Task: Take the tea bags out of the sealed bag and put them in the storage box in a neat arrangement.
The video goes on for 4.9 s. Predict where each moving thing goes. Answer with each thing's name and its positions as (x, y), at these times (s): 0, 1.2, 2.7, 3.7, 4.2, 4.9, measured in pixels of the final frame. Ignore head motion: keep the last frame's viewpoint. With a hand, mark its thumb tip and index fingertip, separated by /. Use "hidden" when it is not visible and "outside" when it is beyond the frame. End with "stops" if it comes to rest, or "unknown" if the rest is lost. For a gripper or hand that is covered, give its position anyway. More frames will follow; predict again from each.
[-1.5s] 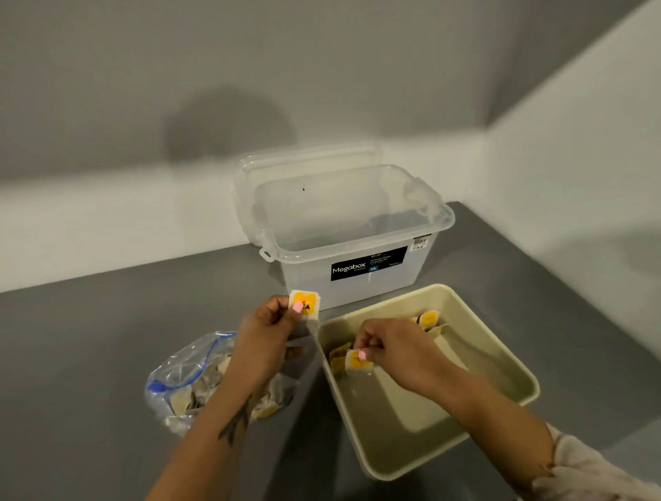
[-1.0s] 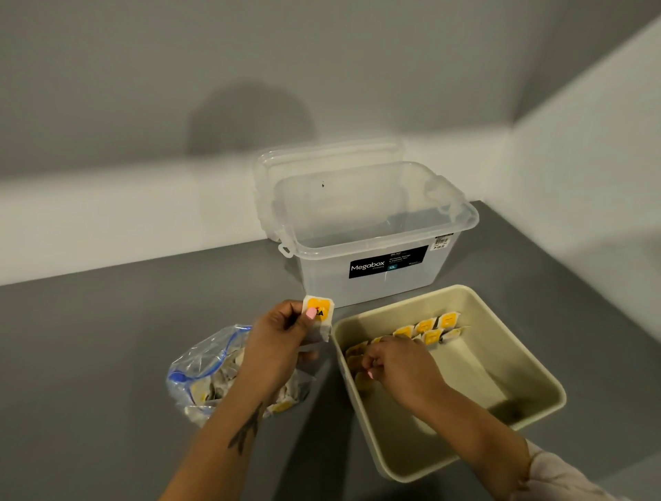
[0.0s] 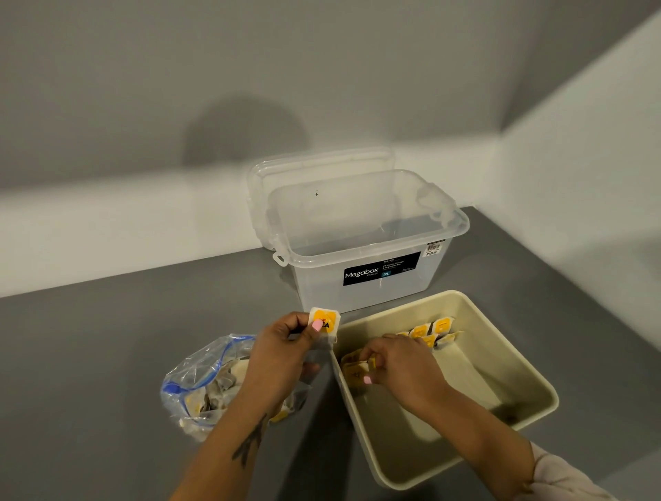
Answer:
tea bag with yellow tag: (324, 324) (384, 370) hidden hidden (383, 376) (383, 376)
tea bag with yellow tag: hidden hidden hidden (220, 353) (203, 326) (209, 334)
left hand: (318, 323)/(323, 324) (341, 348)/(347, 328) (208, 357)/(233, 351) (208, 357)/(225, 332) (204, 343)/(204, 326) (205, 348)/(205, 329)
right hand: (358, 365)/(355, 348) (388, 349)/(377, 349) (252, 344)/(251, 333) (228, 353)/(226, 348) (206, 332)/(206, 329) (240, 383)/(245, 377)

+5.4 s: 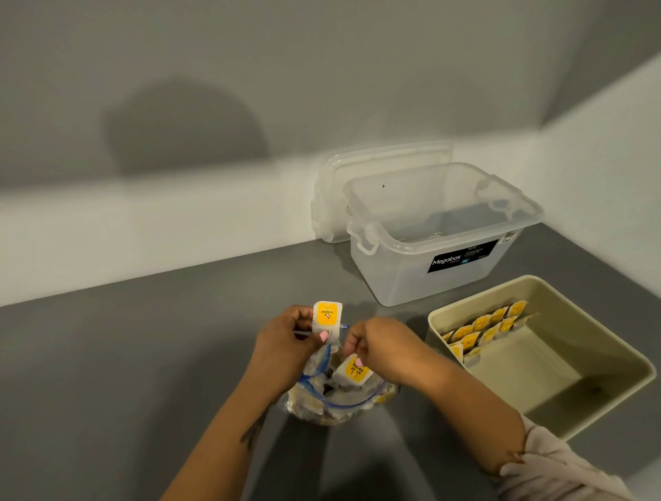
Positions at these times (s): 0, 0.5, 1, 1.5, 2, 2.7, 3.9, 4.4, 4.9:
tea bag with yellow tag: (326, 318) (357, 305) (434, 295) (473, 305) (477, 309) (484, 309) (522, 336) (519, 335) (515, 335)
tea bag with yellow tag: (354, 371) (394, 332) (512, 318) (505, 348) (497, 347) stops
left hand: (328, 329)/(323, 314) (356, 316)/(352, 300) (431, 307)/(424, 292) (472, 318)/(465, 303) (477, 321)/(466, 305) (482, 322)/(475, 306) (494, 321)/(500, 298) (490, 320)/(499, 296) (433, 304)/(441, 282)
right hand: (359, 354)/(342, 355) (401, 315)/(391, 321) (525, 302)/(504, 301) (518, 331)/(501, 331) (512, 327)/(492, 329) (506, 332)/(492, 328) (525, 321)/(510, 325) (523, 322)/(504, 315) (491, 289)/(482, 279)

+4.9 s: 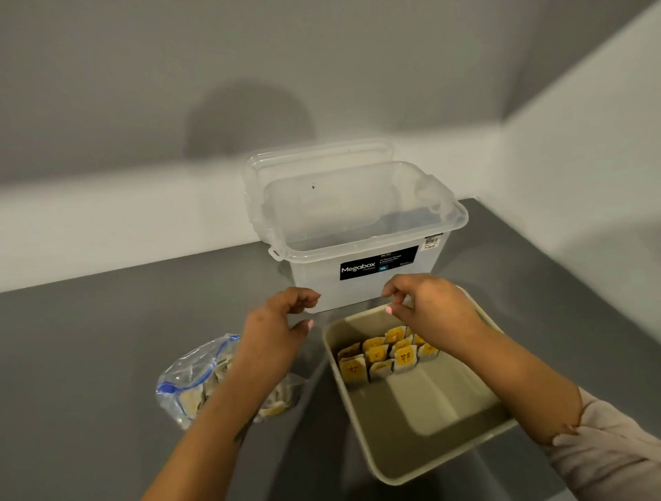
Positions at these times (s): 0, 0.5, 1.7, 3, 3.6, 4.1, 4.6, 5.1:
tea bag with yellow tag: hidden hidden (223, 344) (194, 345) (248, 328) (342, 329) (370, 334) (378, 340)
tea bag with yellow tag: hidden hidden (231, 389) (224, 376) (263, 347) (443, 328) (455, 342) (450, 344)
left hand: (313, 317)/(321, 294) (218, 336)/(216, 334) (217, 335)/(214, 322) (184, 329)/(187, 312) (240, 313)/(239, 299) (330, 315)/(329, 298) (359, 318)/(355, 304) (367, 324)/(362, 310)
right hand: (384, 302)/(380, 291) (233, 341)/(232, 332) (221, 339)/(222, 335) (236, 361)/(232, 360) (274, 335)/(271, 329) (455, 314)/(441, 315) (462, 324)/(451, 325) (453, 328)/(444, 329)

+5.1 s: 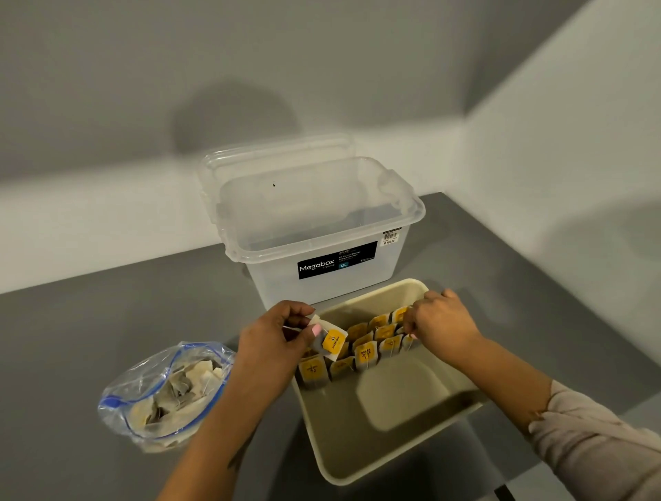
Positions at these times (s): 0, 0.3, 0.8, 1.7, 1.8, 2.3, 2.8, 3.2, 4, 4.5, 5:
tea bag with yellow tag: (329, 339) (333, 339) (368, 303) (418, 332) (418, 340) (417, 347) (417, 348) (417, 345) (405, 349) stops
left hand: (318, 324)/(313, 309) (321, 324)/(318, 309) (352, 300)/(348, 285) (354, 324)/(346, 300) (349, 326)/(342, 301) (343, 330)/(336, 304) (342, 328)/(334, 300) (321, 318)/(317, 294) (158, 357)/(166, 359) (163, 377)/(185, 352) (157, 374)/(180, 340)
right hand: (413, 323)/(404, 324) (413, 319)/(400, 317) (381, 311)/(380, 307) (424, 310)/(417, 311) (426, 318)/(416, 319) (422, 332)/(421, 328) (421, 328)/(417, 324) (414, 318)/(403, 306) (199, 348)/(205, 337) (201, 387)/(212, 370) (190, 367)/(195, 350)

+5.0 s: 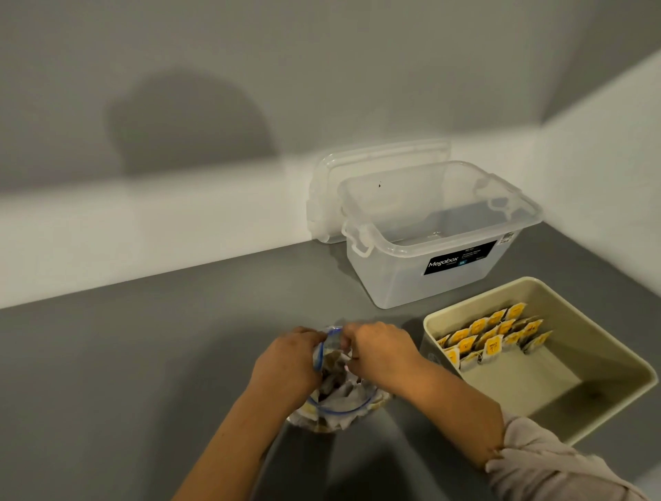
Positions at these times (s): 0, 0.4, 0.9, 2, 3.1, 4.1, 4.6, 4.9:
tea bag with yellow tag: hidden (343, 339) (307, 323) (308, 327) (434, 314) (481, 320) (483, 320) (506, 322)
tea bag with yellow tag: hidden hidden (342, 362) (349, 331) (461, 312) (527, 352) stops
left hand: (322, 360)/(332, 329) (322, 352)/(329, 326) (312, 323)/(313, 318) (312, 329)/(311, 317) (456, 325)/(437, 301) (483, 315)/(479, 311) (486, 314)/(481, 310) (508, 318)/(505, 316)
right hand: (347, 354)/(344, 339) (348, 334)/(350, 329) (321, 334)/(324, 320) (348, 338)/(356, 317) (464, 299)/(463, 294) (530, 332)/(518, 336) (528, 333)/(515, 326) (519, 304)/(515, 299)

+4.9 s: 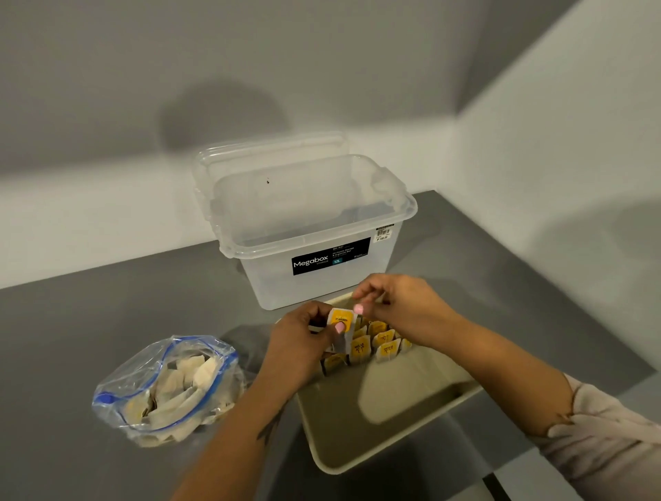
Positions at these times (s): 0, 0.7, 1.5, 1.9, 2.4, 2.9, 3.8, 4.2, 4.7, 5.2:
tea bag with yellow tag: (342, 324) (366, 363) (363, 363) (363, 363) (363, 363) (363, 363) (363, 363) (363, 363) (363, 363) hidden
tea bag with yellow tag: hidden hidden hidden hidden hidden hidden (170, 326) (169, 296) (152, 301) (192, 314)
left hand: (344, 321)/(342, 318) (325, 332)/(316, 309) (304, 332)/(298, 308) (212, 330)/(216, 312) (138, 368)/(156, 354) (152, 374)/(170, 353) (119, 324)/(120, 304) (141, 325)/(159, 301) (155, 311)/(182, 306) (184, 325)/(208, 316)
right hand: (353, 306)/(351, 301) (364, 340)/(361, 345) (354, 329)/(348, 320) (267, 323)/(272, 315) (166, 361)/(165, 362) (196, 371)/(201, 373) (190, 334)/(181, 327) (182, 299)/(185, 297) (166, 312)/(159, 298) (188, 297)/(190, 290)

